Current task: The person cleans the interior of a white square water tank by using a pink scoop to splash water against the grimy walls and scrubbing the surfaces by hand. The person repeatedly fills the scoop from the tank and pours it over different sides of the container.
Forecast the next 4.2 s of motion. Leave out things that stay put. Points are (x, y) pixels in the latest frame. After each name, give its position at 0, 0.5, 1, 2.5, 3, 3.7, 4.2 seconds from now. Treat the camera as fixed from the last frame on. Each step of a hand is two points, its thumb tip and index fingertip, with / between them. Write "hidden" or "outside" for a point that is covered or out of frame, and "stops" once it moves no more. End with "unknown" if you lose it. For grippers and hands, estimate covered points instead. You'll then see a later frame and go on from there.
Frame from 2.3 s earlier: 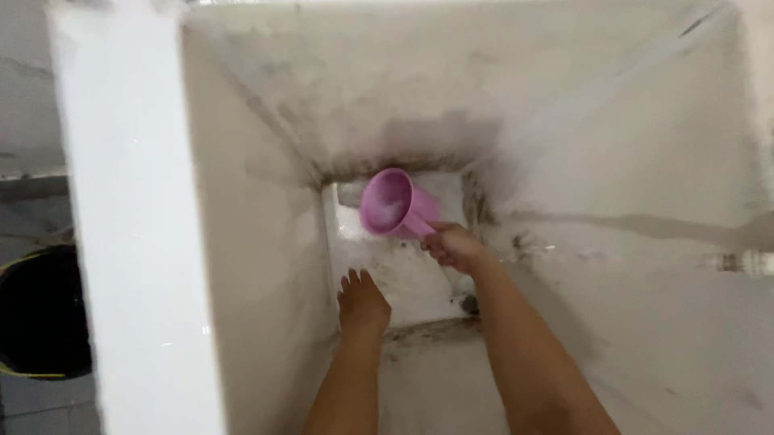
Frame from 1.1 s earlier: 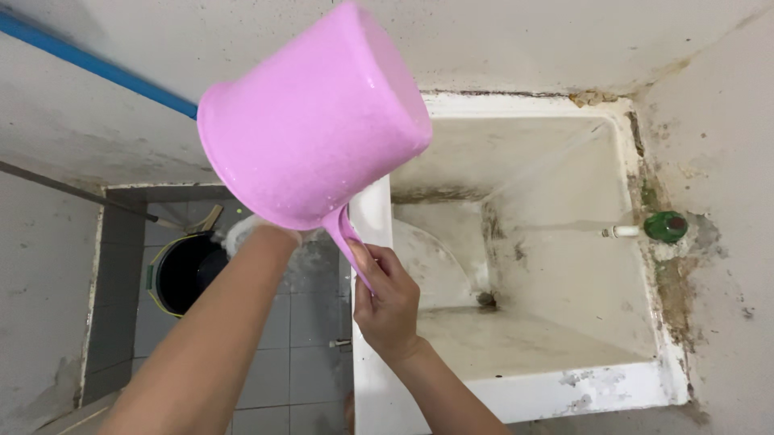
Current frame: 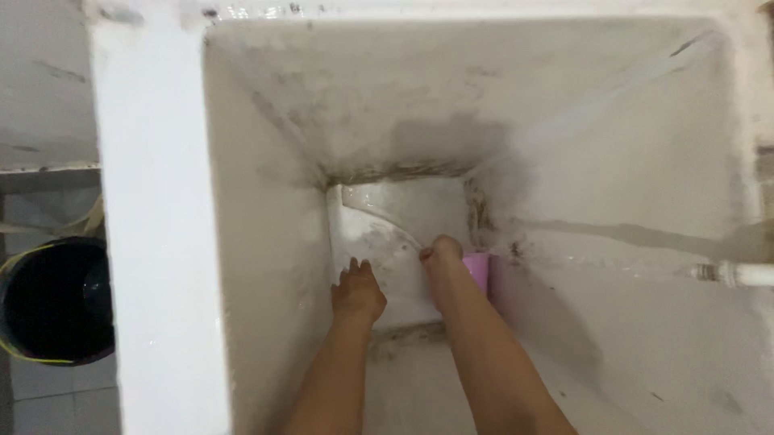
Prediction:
pink plastic water scoop: (473, 273) (432, 202) (336, 189) (409, 219) (365, 198) (448, 252) (524, 293)
left hand: (372, 294)/(362, 262) (403, 315)/(388, 288) (408, 341)/(403, 305) (421, 257)/(425, 257) (379, 239)/(370, 228) (459, 279)/(458, 276) (494, 359)/(504, 366)
right hand: (443, 242)/(441, 238) (424, 227)/(428, 212) (425, 399)/(410, 307) (408, 355)/(424, 314) (488, 324)/(479, 315) (463, 316)/(455, 307) (550, 331)/(542, 333)

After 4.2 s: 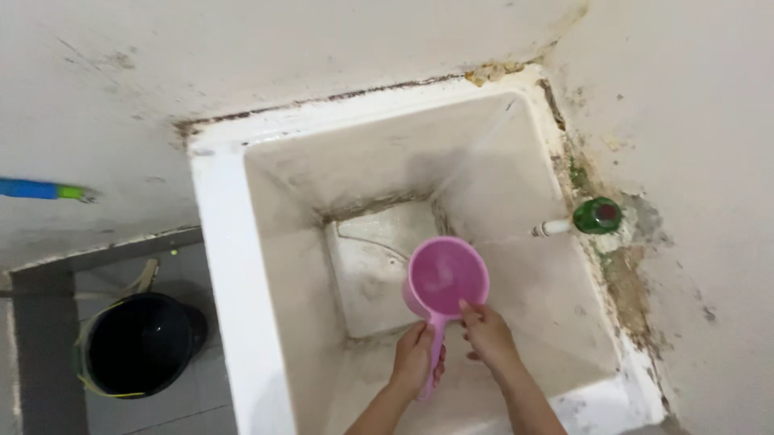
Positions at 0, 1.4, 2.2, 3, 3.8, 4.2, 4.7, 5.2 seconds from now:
pink plastic water scoop: (445, 282) (411, 257) (433, 246) (329, 218) (157, 203) (415, 214) (440, 261) (399, 214)
left hand: (431, 328)/(441, 334) (313, 290)/(320, 259) (364, 271)/(350, 247) (408, 304)/(396, 283) (223, 214)/(215, 184) (317, 279)/(327, 242) (372, 288)/(363, 265) (382, 301)/(369, 291)
right hand: (460, 301)/(463, 308) (404, 295)/(401, 296) (395, 230)/(395, 230) (390, 304)/(376, 264) (247, 338)/(207, 307) (393, 297)/(398, 285) (409, 247)/(408, 246) (383, 232)/(384, 230)

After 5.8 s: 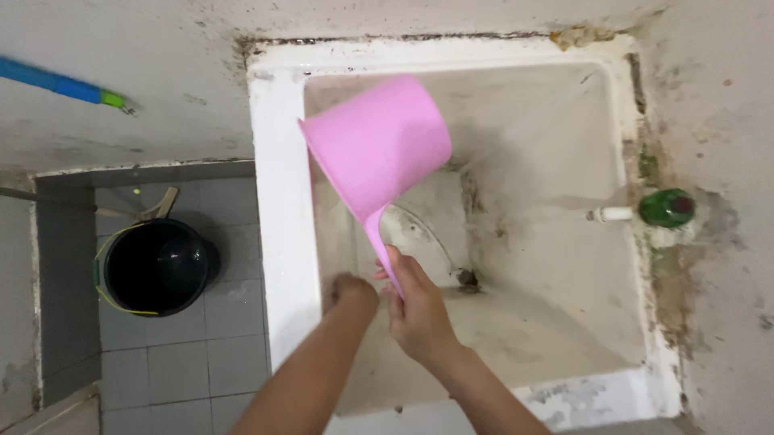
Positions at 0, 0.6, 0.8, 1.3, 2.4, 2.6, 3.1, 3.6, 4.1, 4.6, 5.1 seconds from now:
pink plastic water scoop: (376, 147) (417, 236) (494, 230) (448, 225) (403, 202) (423, 276) (568, 298) (439, 241) (458, 239) (410, 198) (413, 215)
left hand: (378, 280)/(373, 270) (371, 271)/(366, 260) (381, 337)/(377, 328) (353, 254)/(348, 227) (360, 294)/(353, 275) (380, 334)/(372, 320) (461, 374)/(440, 357) (369, 292)/(361, 269) (392, 244)/(377, 226) (386, 276)/(370, 260) (413, 329)/(401, 310)
right hand: (395, 288)/(384, 246) (430, 396)/(421, 360) (475, 379)/(476, 334) (433, 228)/(435, 228) (471, 271)/(451, 247) (548, 358)/(504, 318) outside/(636, 404) (465, 286)/(462, 284) (435, 227)/(435, 227) (434, 220)/(431, 211) (479, 215)/(479, 224)

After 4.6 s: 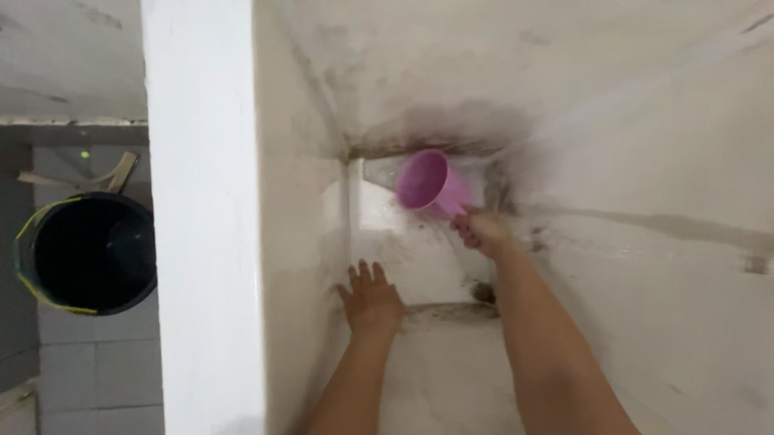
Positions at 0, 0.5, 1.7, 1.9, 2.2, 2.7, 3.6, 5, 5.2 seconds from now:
pink plastic water scoop: (433, 185) (439, 221) (570, 245) (557, 304) (488, 366) (472, 294) (477, 177) hidden (461, 163)
left hand: (391, 289)/(372, 264) (421, 389)/(407, 352) (346, 418)/(353, 348) (287, 350)/(322, 297) (306, 308)/(307, 271) (410, 301)/(400, 253) (406, 248)/(385, 245) (154, 194)/(147, 102) (256, 273)/(199, 172)
right hand: (461, 217)/(458, 204) (544, 232)/(545, 248) (678, 212)/(658, 208) (645, 329)/(634, 338) outside (492, 298)/(494, 303) (444, 196)/(451, 186) unknown

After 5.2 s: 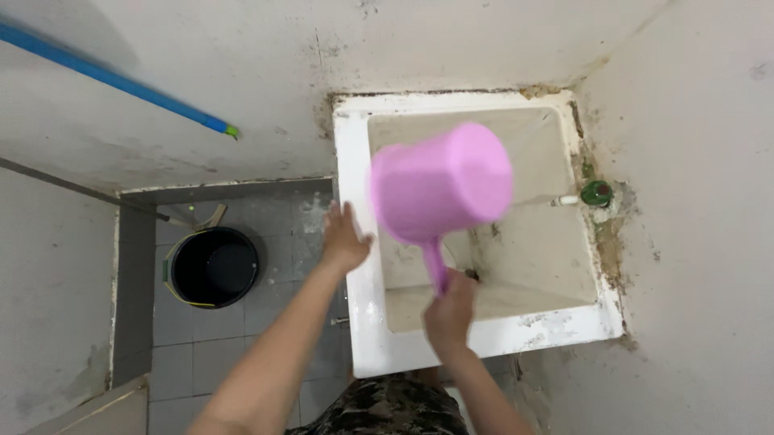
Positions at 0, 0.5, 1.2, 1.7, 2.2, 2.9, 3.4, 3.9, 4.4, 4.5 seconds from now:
pink plastic water scoop: (439, 186) (449, 245) (464, 266) (421, 222) (421, 180) (326, 128) (370, 161) (496, 215) (512, 219) (509, 220)
green tap knob: (596, 193) (596, 193) (596, 193) (596, 193) (596, 193) (596, 193) (596, 193) (596, 193) (618, 195) (616, 193)
left hand: (374, 233)/(348, 202) (385, 219)/(376, 177) (404, 276)/(393, 262) (424, 297)/(407, 283) (398, 236)/(423, 237) (338, 183)/(350, 196) (366, 202)/(391, 200) (504, 253)/(506, 262) (519, 254)/(521, 262) (516, 254)/(515, 257)
right hand: (442, 289)/(440, 276) (448, 290)/(454, 299) (440, 253)/(439, 250) (430, 238)/(426, 235) (466, 252)/(453, 232) (364, 288)/(351, 238) (508, 327)/(523, 291) (606, 235)/(602, 220) (588, 195)/(597, 200) (588, 190)/(595, 196)

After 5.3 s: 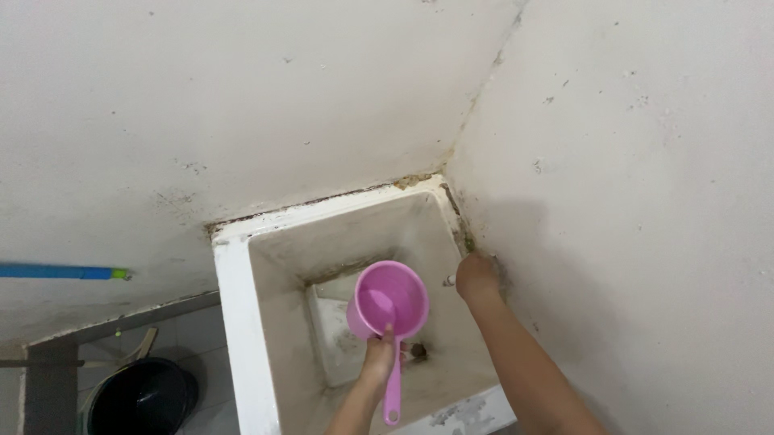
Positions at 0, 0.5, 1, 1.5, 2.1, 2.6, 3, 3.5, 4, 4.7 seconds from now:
pink plastic water scoop: (388, 302) (332, 296) (387, 324) (386, 284) (295, 255) (231, 250) (291, 239) (379, 329) (374, 271) (293, 263)
green tap knob: (479, 267) (467, 255) stops
left hand: (388, 326)/(400, 340) (340, 326)/(347, 328) (326, 334)/(315, 325) (332, 335)/(323, 329) (336, 330)/(328, 316) (230, 279)/(222, 265) (243, 277)/(240, 246) (329, 329)/(317, 307) (335, 340)/(322, 323) (264, 339)/(254, 321)
right hand: (466, 272)/(472, 259) (350, 342)/(347, 351) (371, 318)/(367, 315) (351, 280)/(354, 280) (338, 312)/(332, 295) (262, 332)/(257, 315) (290, 330)/(294, 310) (377, 310)/(376, 309) (355, 277)/(355, 280) (308, 347)/(307, 324)

